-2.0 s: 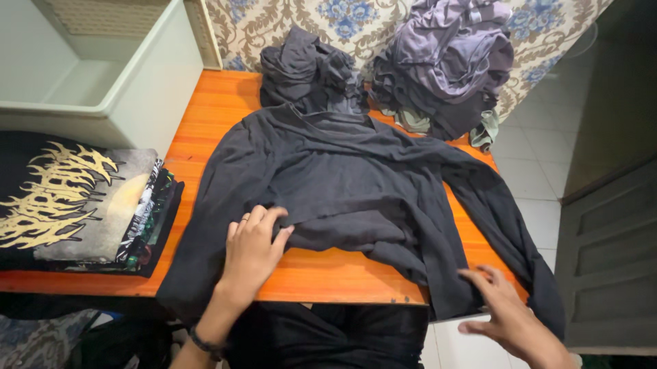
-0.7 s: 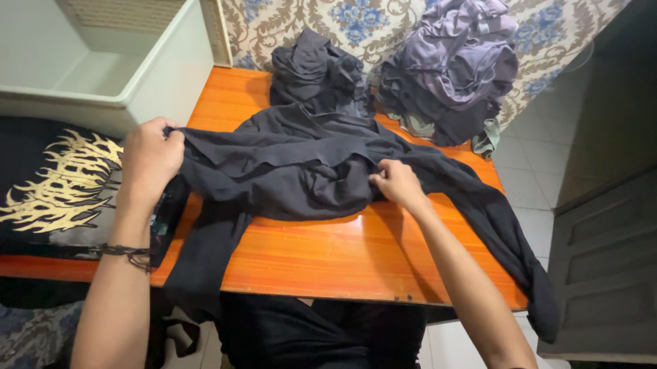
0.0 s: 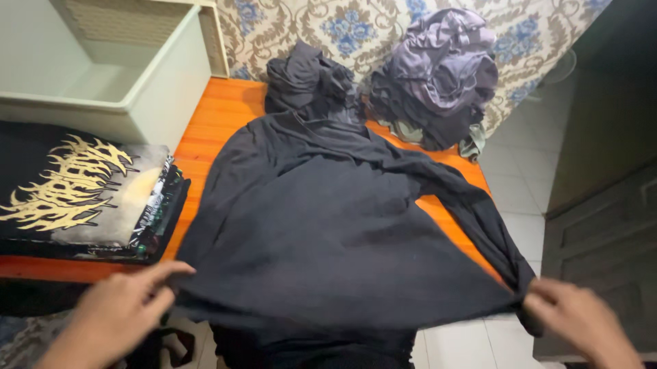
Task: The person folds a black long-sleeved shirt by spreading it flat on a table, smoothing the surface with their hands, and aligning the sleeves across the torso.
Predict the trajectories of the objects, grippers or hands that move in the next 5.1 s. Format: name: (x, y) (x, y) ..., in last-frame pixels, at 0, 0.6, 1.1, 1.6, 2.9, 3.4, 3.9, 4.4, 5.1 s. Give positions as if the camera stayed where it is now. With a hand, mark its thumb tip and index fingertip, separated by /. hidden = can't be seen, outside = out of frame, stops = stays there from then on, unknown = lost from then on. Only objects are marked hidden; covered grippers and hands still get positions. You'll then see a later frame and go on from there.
black long-sleeved shirt: (334, 225) (334, 225) (360, 248) (351, 255) (350, 250) (340, 253) (340, 255) (336, 245) (337, 252)
left hand: (169, 291)/(183, 274) (258, 239)/(238, 239) (260, 261)/(250, 262) (237, 240)/(233, 245) (224, 229)/(222, 236) (222, 269)/(216, 271) (249, 255)/(224, 255) (204, 231)/(199, 229) (430, 248)/(431, 240)
right hand: (538, 292)/(543, 288) (418, 242)/(430, 237) (465, 285)/(480, 306) (465, 248)/(476, 251) (303, 268)/(319, 233) (273, 298)/(276, 261) (396, 250)/(403, 233) (471, 234)/(472, 236) (466, 290)/(471, 284)

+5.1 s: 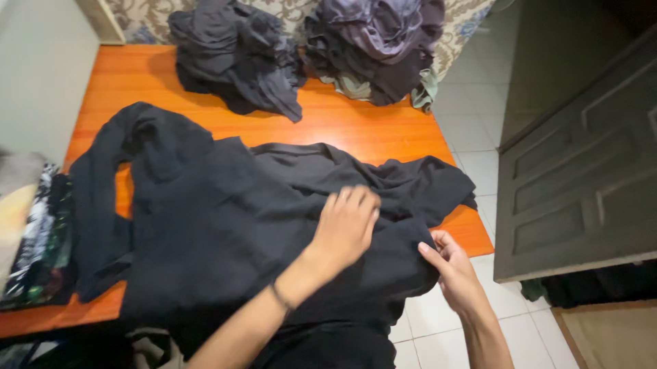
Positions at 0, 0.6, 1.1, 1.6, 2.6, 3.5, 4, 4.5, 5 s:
black long-sleeved shirt: (277, 236) (310, 218) (336, 208) (312, 196) (319, 188) (314, 196) (294, 191) (297, 183) (287, 175)
left hand: (375, 216)/(376, 206) (415, 109)/(406, 110) (430, 90)/(412, 84) (416, 119)/(406, 112) (402, 104)/(405, 95) (269, 103)/(261, 97) (232, 89)/(215, 81) (171, 123)/(153, 109) (102, 76)/(82, 57)
right hand: (418, 250)/(423, 242) (440, 246)/(433, 241) (437, 260)/(447, 259) (466, 149)/(471, 142) (406, 160)/(426, 135) (344, 119)/(353, 97) (332, 111)/(345, 89) (250, 64)/(255, 63) (242, 56)/(247, 44)

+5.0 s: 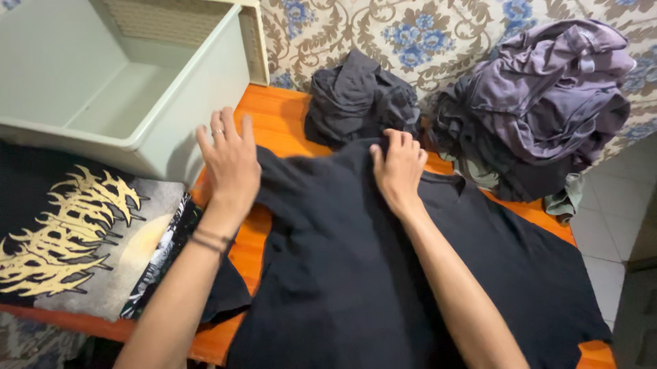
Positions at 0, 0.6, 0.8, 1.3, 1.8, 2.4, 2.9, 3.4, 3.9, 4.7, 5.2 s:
black long-sleeved shirt: (390, 282) (412, 313) (414, 319) (397, 333) (406, 328) outside (368, 294) (364, 305) (367, 304) (372, 323) (377, 353)
left hand: (252, 145)/(243, 127) (286, 290)/(269, 281) (279, 286)/(269, 284) (234, 273)/(236, 275) (265, 316)/(238, 306) (165, 273)/(203, 265) (236, 172)/(242, 170) (238, 289)/(218, 280) (205, 277)/(203, 277) (240, 313)/(214, 302) (195, 330)/(206, 324)
right hand: (376, 144)/(386, 134) (606, 359)/(611, 352) outside outside outside outside (547, 240)/(536, 225) (508, 339)/(528, 323) (552, 336)/(554, 338) (529, 349)/(554, 349) outside

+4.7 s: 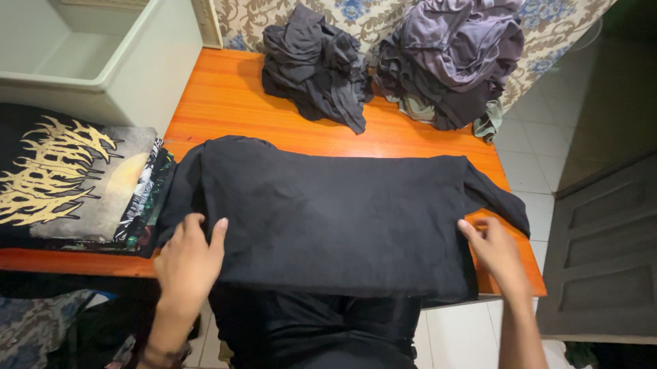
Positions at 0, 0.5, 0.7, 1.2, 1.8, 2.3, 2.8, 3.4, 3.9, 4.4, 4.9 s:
black long-sleeved shirt: (339, 220) (344, 237) (335, 253) (342, 254) (347, 258) (348, 226) (351, 235) (333, 204) (342, 204) (340, 199) (341, 180)
left hand: (223, 221)/(198, 219) (184, 248)/(193, 246) (198, 269)/(198, 266) (191, 255)/(180, 264) (280, 184)/(283, 172) (266, 152)/(263, 154) (292, 155)/(291, 141) (272, 79)/(268, 81) (273, 99)/(268, 97) (224, 129)/(211, 117) (199, 66)/(184, 66)
right hand: (463, 225)/(483, 224) (515, 248)/(509, 243) (475, 278)/(476, 267) (494, 266)/(500, 277) (428, 203)/(432, 195) (484, 155)/(490, 156) (422, 159)/(426, 150) (422, 113)/(426, 106) (274, 128)/(274, 103) (269, 127)/(283, 100) (269, 113)/(284, 91)

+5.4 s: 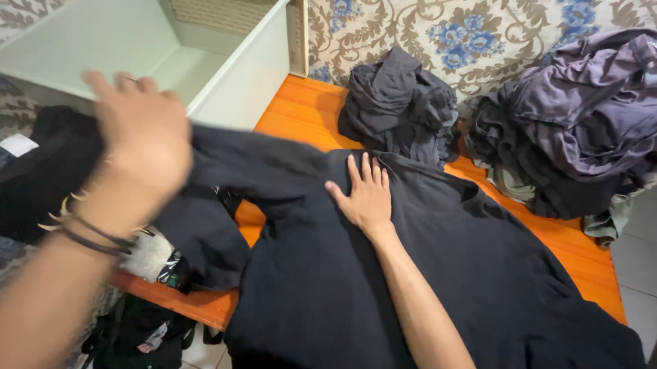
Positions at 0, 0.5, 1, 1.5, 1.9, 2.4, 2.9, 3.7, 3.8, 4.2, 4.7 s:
black long-sleeved shirt: (406, 282) (392, 271) (388, 280) (397, 309) (393, 327) (389, 328) (385, 297) (396, 291) (394, 290) (392, 290) (388, 292)
left hand: (176, 123)/(165, 110) (331, 179)/(331, 156) (325, 183)/(327, 159) (376, 291)/(374, 255) (294, 306)/(281, 263) (440, 315)/(448, 311) (521, 245)/(516, 234) (529, 270)/(537, 240) (526, 270)/(537, 240) (528, 268)/(540, 239) (635, 329)/(633, 317)
right hand: (329, 182)/(355, 153) (341, 186)/(352, 162) (364, 253)/(376, 220) (441, 318)/(466, 284) (481, 350)/(518, 322) (560, 343)/(565, 327) (588, 283)/(596, 287) (522, 288)/(558, 269) (522, 289)/(558, 270) (604, 345)/(633, 329) outside

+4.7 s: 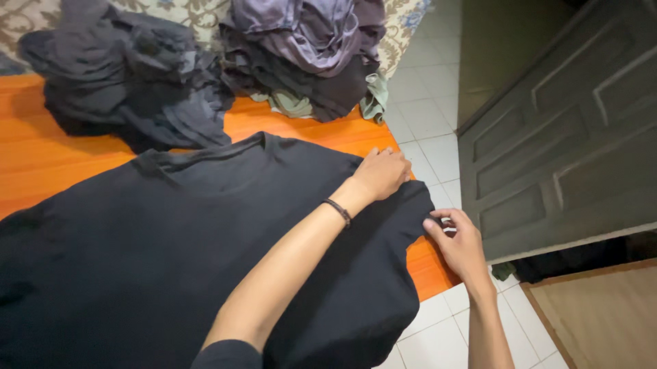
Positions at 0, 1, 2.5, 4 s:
black long-sleeved shirt: (216, 272) (242, 263) (204, 336) (225, 291)
left hand: (405, 175)/(403, 166) (410, 153)/(409, 149) outside/(1, 368) (122, 207)/(92, 176)
right hand: (429, 223)/(435, 216) (472, 233)/(467, 219) (263, 306)/(276, 253) (234, 181)/(259, 142)

